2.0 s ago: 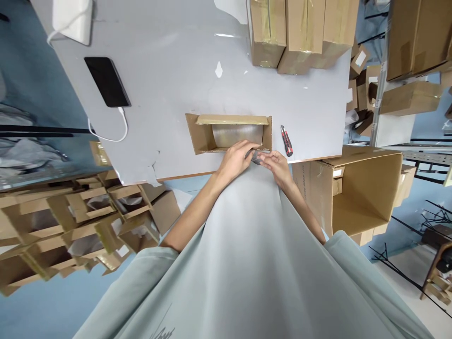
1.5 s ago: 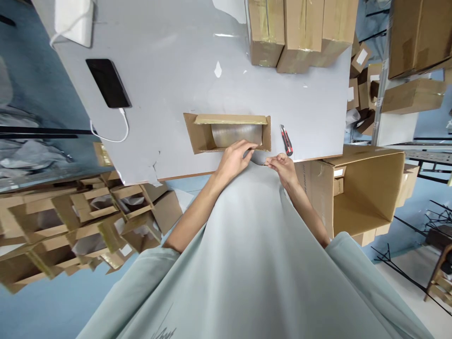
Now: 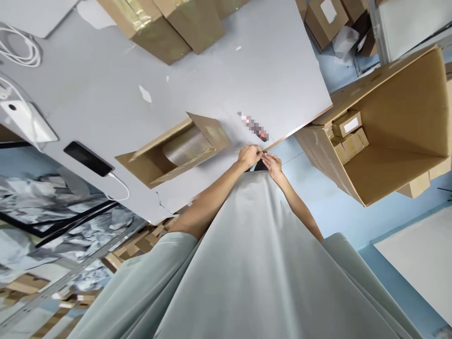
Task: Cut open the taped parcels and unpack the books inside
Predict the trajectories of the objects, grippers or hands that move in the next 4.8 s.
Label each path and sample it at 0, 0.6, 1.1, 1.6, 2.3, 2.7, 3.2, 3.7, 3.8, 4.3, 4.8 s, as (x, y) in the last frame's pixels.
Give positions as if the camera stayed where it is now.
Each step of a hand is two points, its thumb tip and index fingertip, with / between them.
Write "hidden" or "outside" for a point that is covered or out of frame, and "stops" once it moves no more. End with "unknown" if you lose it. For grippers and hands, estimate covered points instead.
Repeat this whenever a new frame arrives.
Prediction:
left hand: (260, 154)/(262, 155) (260, 152)/(256, 148) (258, 150)/(259, 150) (245, 157)/(250, 159) (120, 213)/(161, 193) (116, 227)/(159, 212) (99, 221)/(132, 197) (117, 238)/(133, 226) (117, 249)/(134, 238) (166, 263)/(172, 251) (158, 309)/(160, 283)
right hand: (262, 153)/(267, 154) (262, 154)/(265, 153) (268, 154)/(273, 154) (243, 157)/(247, 152) (148, 206)/(148, 199) (135, 223)/(142, 216) (133, 219)/(126, 210) (121, 255)/(115, 245) (131, 259)/(132, 250) (164, 256)/(183, 250) unknown

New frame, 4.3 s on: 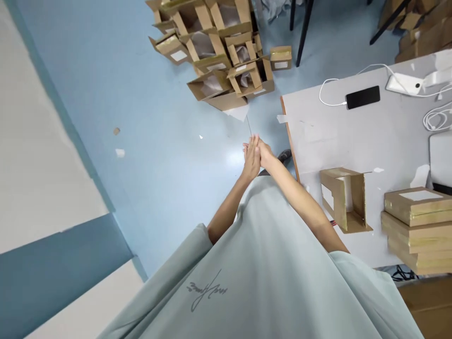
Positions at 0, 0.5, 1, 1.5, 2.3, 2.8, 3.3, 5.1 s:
small open cardboard box: (346, 199) (346, 199) (346, 199) (340, 200) (336, 199) (341, 202) (346, 206) (443, 269)
white translucent wrapping sheet: (347, 193) (347, 193) (347, 193) (347, 193) (332, 190) (334, 193) (332, 193) (355, 195)
left hand: (261, 143)/(260, 137) (227, 135)/(242, 129) (311, 138)/(310, 135) (331, 196)/(329, 196) (325, 191)/(328, 184) (330, 192)/(330, 192) (327, 187)/(332, 182) (328, 185)/(333, 179)

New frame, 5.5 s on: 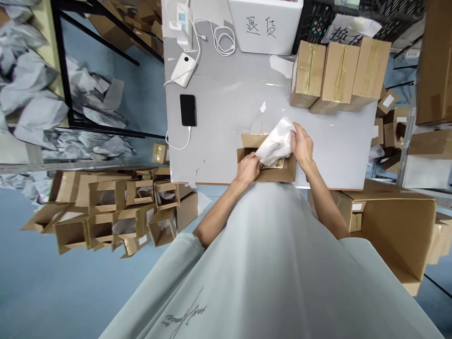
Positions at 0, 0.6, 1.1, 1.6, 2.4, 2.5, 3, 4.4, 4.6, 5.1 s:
yellow cartoon book: (274, 162) (215, 162) (221, 153) (252, 130) (262, 132) (261, 132) (277, 128) (270, 136) (259, 151) (261, 158)
white translucent wrapping sheet: (276, 142) (265, 152) hidden hidden hidden hidden (249, 157) hidden hidden hidden
left hand: (257, 163)/(262, 164) (194, 174)/(194, 165) (186, 170)/(192, 163) (233, 174)/(225, 166) (237, 163)/(240, 155) (237, 164)/(241, 156) (263, 175)/(264, 166) (262, 176)/(271, 167) (243, 167)/(238, 149) (226, 161)/(237, 153)
right hand: (294, 133)/(291, 124) (274, 166)/(269, 166) (261, 166)/(257, 160) (272, 165)/(277, 145) (290, 158)/(294, 140) (293, 156)/(301, 136) (252, 161)/(267, 135) (263, 162)/(266, 149) (275, 161)/(269, 150) (293, 166)/(278, 156)

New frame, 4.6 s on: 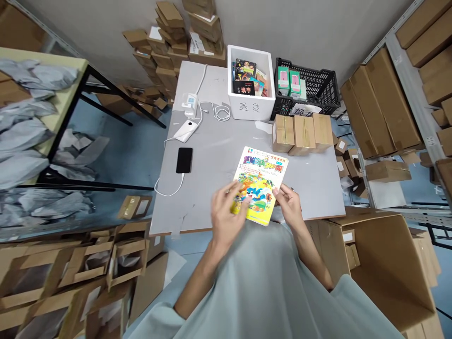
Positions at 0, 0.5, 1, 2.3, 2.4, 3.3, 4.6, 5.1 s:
yellow cartoon book: (259, 185) (261, 189) (253, 192) (271, 197) (275, 195) (274, 202) (289, 195) (289, 224)
left hand: (248, 198)/(243, 184) (237, 192)/(241, 189) (228, 197)/(233, 195) (255, 203)/(252, 200) (259, 203)/(254, 199) (269, 202)/(281, 201) (271, 211)/(266, 205) (268, 216)/(266, 211)
right hand: (273, 188)/(266, 183) (287, 190)/(274, 187) (277, 193)/(266, 188) (292, 196)/(282, 189) (295, 196)/(284, 189) (292, 200)/(283, 194) (300, 207)/(295, 201) (302, 215)/(298, 212)

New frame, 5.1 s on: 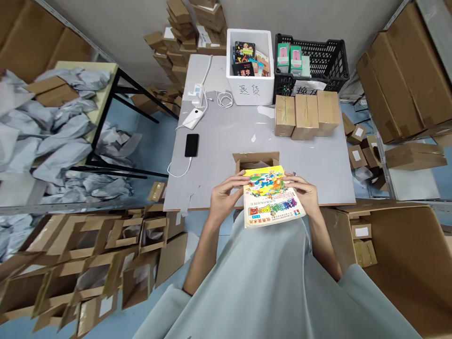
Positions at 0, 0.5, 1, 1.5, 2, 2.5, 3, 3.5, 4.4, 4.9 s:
small open cardboard box: (256, 165) (256, 165) (256, 165) (256, 165) (256, 165) (256, 165) (256, 165) (256, 165) (256, 165) (248, 158)
yellow cartoon book: (271, 197) (268, 176) (262, 169) (271, 162) (266, 177) (268, 173) (258, 178) (254, 165) (241, 49) (241, 49)
left hand: (248, 187)/(249, 183) (249, 187)/(249, 181) (252, 180)/(250, 174) (272, 188)/(275, 184) (248, 179)/(250, 176) (248, 187)/(247, 177) (234, 174)/(238, 175) (225, 167)/(232, 156) (219, 160)/(221, 165) (234, 166)/(235, 172)
right hand: (286, 188)/(284, 186) (281, 187)/(282, 178) (282, 173)/(286, 166) (270, 175)/(265, 173) (280, 177)/(274, 177) (287, 175)/(277, 176) (268, 176)/(268, 176) (251, 156)/(253, 157) (277, 152)/(280, 157) (270, 168)/(267, 172)

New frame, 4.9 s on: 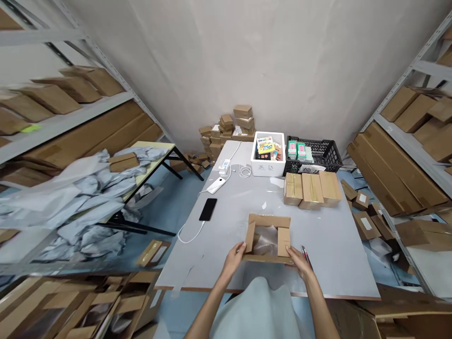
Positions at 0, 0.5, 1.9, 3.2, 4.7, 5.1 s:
small open cardboard box: (268, 239) (237, 263) hidden hidden hidden hidden
white translucent wrapping sheet: (266, 241) (238, 262) hidden hidden hidden hidden
left hand: (250, 240)/(249, 245) (210, 281)/(216, 278) unknown
right hand: (285, 246)/(280, 247) (262, 259)/(260, 254) outside unknown

